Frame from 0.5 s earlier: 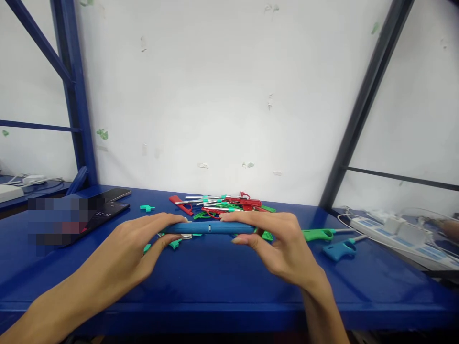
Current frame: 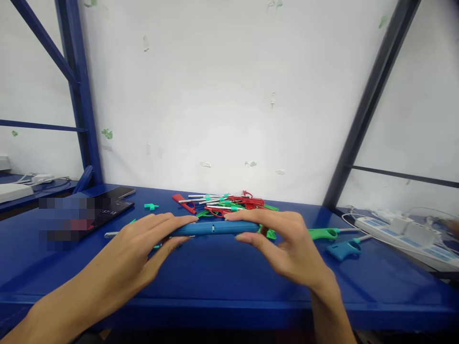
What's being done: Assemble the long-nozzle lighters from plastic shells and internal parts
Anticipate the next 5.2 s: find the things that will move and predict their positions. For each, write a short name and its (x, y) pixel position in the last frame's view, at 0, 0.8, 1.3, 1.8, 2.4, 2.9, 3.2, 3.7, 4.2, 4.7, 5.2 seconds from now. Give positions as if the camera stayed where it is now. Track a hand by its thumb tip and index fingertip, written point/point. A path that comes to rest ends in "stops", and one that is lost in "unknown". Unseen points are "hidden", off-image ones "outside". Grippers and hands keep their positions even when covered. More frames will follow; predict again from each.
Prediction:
blue long-nozzle lighter: (194, 229) (200, 257) (211, 269) stops
small red-handled screwdriver: hidden hidden (253, 243) (253, 243) (272, 249) (282, 218) (294, 212) (311, 219) (321, 222) (316, 225) (310, 230)
tiny metal screw: hidden hidden hidden hidden hidden hidden hidden (251, 236) (258, 239) (258, 244) (259, 254)
left hand: (184, 241)/(195, 220) (186, 260)/(195, 256) (183, 248)/(181, 243) (157, 232)/(159, 239) (161, 234)/(160, 242) (174, 223)/(171, 225) (238, 237)/(245, 237) (249, 231)/(248, 238) (255, 238)/(258, 240) (259, 245)/(262, 248) (261, 255)/(266, 259)
right hand: (236, 233)/(226, 222) (241, 264)/(243, 258) (262, 246)/(252, 244) (278, 238)/(274, 230) (282, 252)/(279, 253) (292, 209)/(292, 216) (303, 187)/(302, 204) (304, 190)/(303, 214) (311, 190)/(309, 218) (305, 193)/(300, 222) (295, 196)/(298, 222)

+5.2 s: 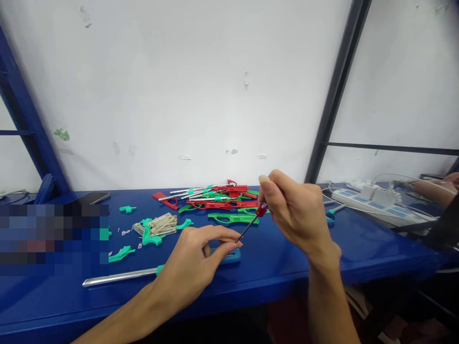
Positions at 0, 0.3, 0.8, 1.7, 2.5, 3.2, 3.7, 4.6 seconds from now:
blue long-nozzle lighter: (164, 269) (164, 269) (164, 269) (174, 266) stops
small red-handled screwdriver: (259, 214) (260, 216) (252, 211) (247, 218) stops
left hand: (239, 241)/(244, 245) (239, 242)/(245, 244) (237, 241)/(247, 234) (233, 241)/(241, 240) (229, 243)/(243, 237) (233, 242)/(241, 234) (230, 243)/(243, 231) (230, 246)/(244, 227)
right hand: (259, 180)/(267, 205) (260, 182)/(266, 208) (239, 207)/(244, 195) (236, 222)/(223, 204) (236, 220)/(223, 203) (233, 212)/(231, 211) (235, 212)/(233, 209) (235, 210)/(230, 201)

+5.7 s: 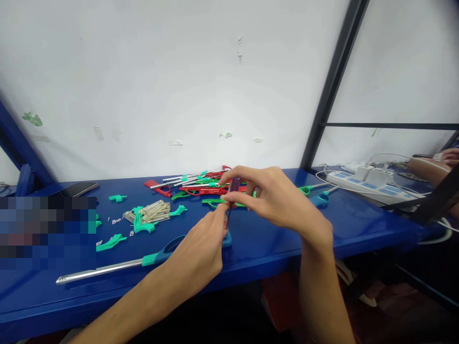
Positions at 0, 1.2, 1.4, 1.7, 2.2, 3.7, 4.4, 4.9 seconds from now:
small red-handled screwdriver: (232, 201) (231, 206) (230, 205) (231, 205) (230, 206) (232, 209) (229, 210) (228, 209)
left hand: (221, 231)/(228, 227) (224, 225)/(230, 223) (224, 226)/(231, 224) (227, 226)/(232, 225) (226, 225)/(232, 227) (227, 226)/(234, 233) (227, 223)/(233, 225) (227, 223)/(234, 225)
right hand: (223, 196)/(220, 188) (219, 192)/(219, 196) (213, 187)/(216, 194) (218, 190)/(215, 196) (218, 188)/(219, 192) (224, 200)/(212, 203) (216, 199)/(209, 196) (227, 196)/(216, 197)

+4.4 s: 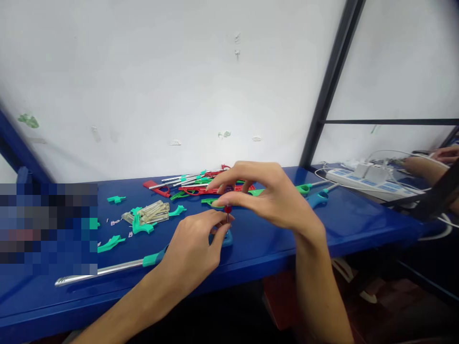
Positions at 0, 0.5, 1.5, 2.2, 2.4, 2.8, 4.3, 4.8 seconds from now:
right hand: (215, 199)/(208, 196) (226, 195)/(215, 196) (228, 189)/(204, 193) (225, 188)/(209, 184) (215, 186)/(209, 184) (216, 191)/(208, 193) (209, 197)/(211, 189) (214, 186)/(221, 183)

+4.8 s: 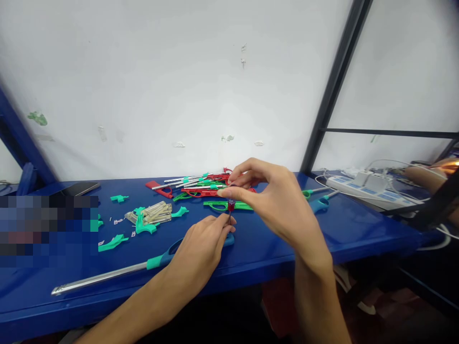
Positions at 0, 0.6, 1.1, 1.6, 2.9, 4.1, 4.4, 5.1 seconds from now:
blue long-nozzle lighter: (166, 258) (166, 257) (166, 258) (166, 258) (187, 247) (201, 237) (194, 215) (195, 184)
small red-handled screwdriver: (231, 207) (231, 207) (230, 206) (235, 209) (255, 218) hidden hidden (247, 218)
left hand: (228, 224)/(235, 230) (228, 223)/(235, 232) (228, 224)/(236, 229) (225, 224)/(235, 229) (181, 261)/(192, 236) (149, 191)/(164, 192) (181, 223)/(186, 214) (170, 183)/(181, 168)
right hand: (219, 189)/(226, 186) (216, 188)/(225, 188) (220, 189)/(222, 192) (229, 200)/(215, 199) (267, 213)/(258, 206) (232, 246)/(205, 230) (229, 229)/(201, 209) (221, 208)/(192, 189)

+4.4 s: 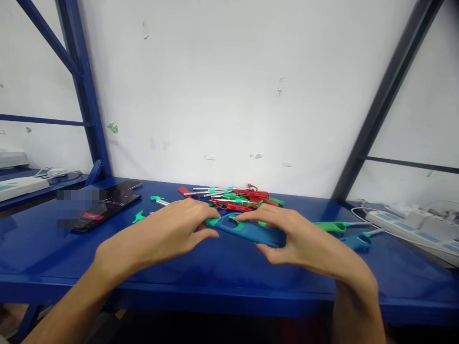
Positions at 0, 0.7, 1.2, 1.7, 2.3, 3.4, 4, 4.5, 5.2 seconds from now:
blue long-nozzle lighter: (228, 226) (235, 196) (244, 208) (252, 187) (240, 177) (230, 193) (233, 197) (278, 184) (394, 252)
left hand: (216, 231)/(219, 222) (216, 192)/(223, 181) (184, 170)/(192, 173) (213, 191)/(215, 196) (263, 219)/(236, 177) (266, 228)/(240, 199) (267, 229)/(238, 200) (254, 207)/(237, 191) (241, 204)/(240, 190)
right hand: (261, 247)/(236, 221) (256, 224)/(232, 200) (260, 227)/(245, 205) (261, 204)/(250, 184) (241, 192)/(240, 171) (232, 208)/(232, 177) (231, 210)/(240, 176) (285, 191)/(280, 170) (376, 232)/(373, 234)

